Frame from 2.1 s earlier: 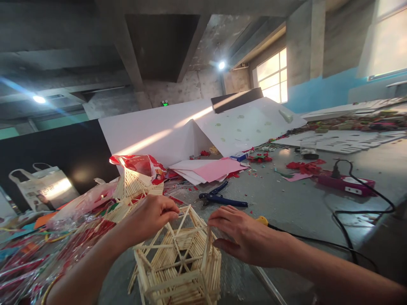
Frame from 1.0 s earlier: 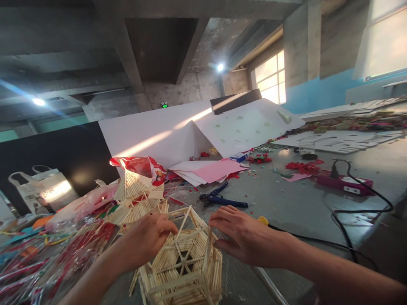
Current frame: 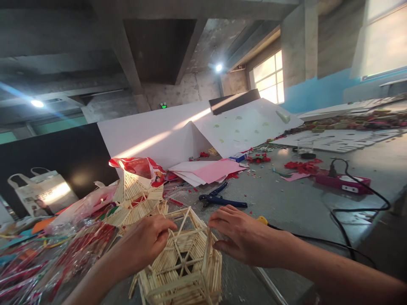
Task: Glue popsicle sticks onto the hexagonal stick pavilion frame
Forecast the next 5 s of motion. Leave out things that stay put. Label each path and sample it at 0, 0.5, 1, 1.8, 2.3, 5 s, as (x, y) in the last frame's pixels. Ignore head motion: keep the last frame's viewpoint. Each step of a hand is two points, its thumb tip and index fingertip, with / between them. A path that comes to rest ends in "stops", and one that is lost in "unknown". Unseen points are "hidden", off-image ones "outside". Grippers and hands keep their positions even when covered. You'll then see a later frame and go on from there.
left hand: (166, 233)/(178, 232) (183, 238)/(187, 240) (186, 239)/(190, 246) (187, 242)/(191, 246) (186, 243)/(194, 239) unknown

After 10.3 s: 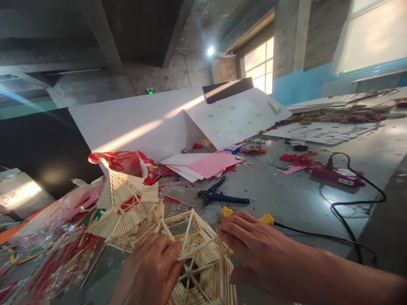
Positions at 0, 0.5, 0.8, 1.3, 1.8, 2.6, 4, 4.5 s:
left hand: (174, 259)/(182, 248) (174, 258)/(183, 248) (175, 258)/(183, 247) (174, 259)/(180, 254) (175, 259)/(182, 248) (176, 253)/(181, 251) (182, 262)/(185, 245) (184, 262)/(184, 245)
right hand: (232, 279)/(224, 249) (229, 278)/(221, 244) (232, 276)/(221, 245) (194, 259)/(199, 254) (191, 238)/(195, 239) (185, 242)/(190, 238) (234, 247)/(232, 251) (232, 248)/(230, 251)

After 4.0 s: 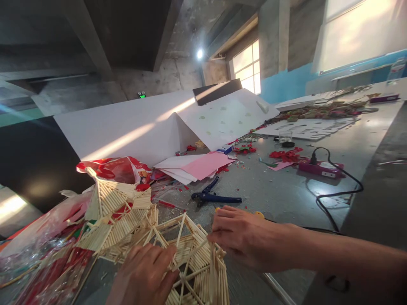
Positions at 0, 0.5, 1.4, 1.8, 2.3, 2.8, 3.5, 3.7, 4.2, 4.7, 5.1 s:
left hand: (173, 267)/(176, 250) (175, 267)/(175, 250) (174, 270)/(179, 259) stops

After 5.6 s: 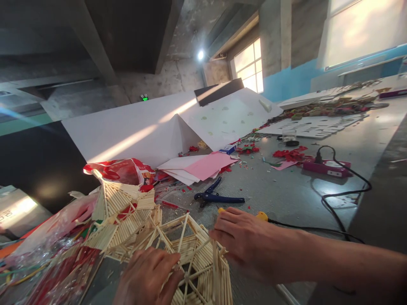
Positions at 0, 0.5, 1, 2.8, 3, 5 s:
left hand: (178, 270)/(179, 258) (174, 268)/(180, 262) (176, 269)/(180, 261) outside outside/(119, 303) outside
right hand: (228, 256)/(220, 249) (227, 257)/(224, 253) (228, 258)/(221, 253) (250, 303)/(226, 269) outside/(223, 281) (200, 203)/(184, 205)

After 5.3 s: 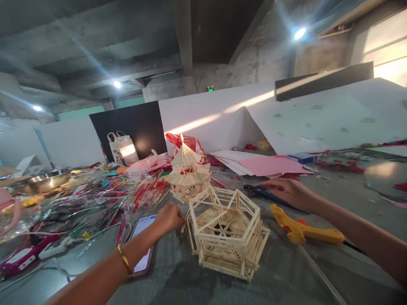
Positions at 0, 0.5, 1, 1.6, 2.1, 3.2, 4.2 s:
yellow hot glue gun: (301, 230) (301, 230) (301, 230) (293, 228) (289, 180) (282, 194) (281, 196)
thin wooden stick: hidden (174, 208) (230, 204) (240, 221) (252, 209) stops
left hand: (183, 221)/(182, 223) (169, 215)/(168, 218) (223, 205)/(221, 208) (243, 211)/(234, 213) (242, 207)/(243, 211) (245, 211)/(247, 217) (242, 210)/(245, 216)
right hand: (271, 187)/(261, 186) (289, 189)/(280, 188) (301, 219)/(295, 207) (317, 242)/(305, 234) (291, 186)/(290, 185) (283, 198)/(284, 197) (285, 201)/(283, 199)

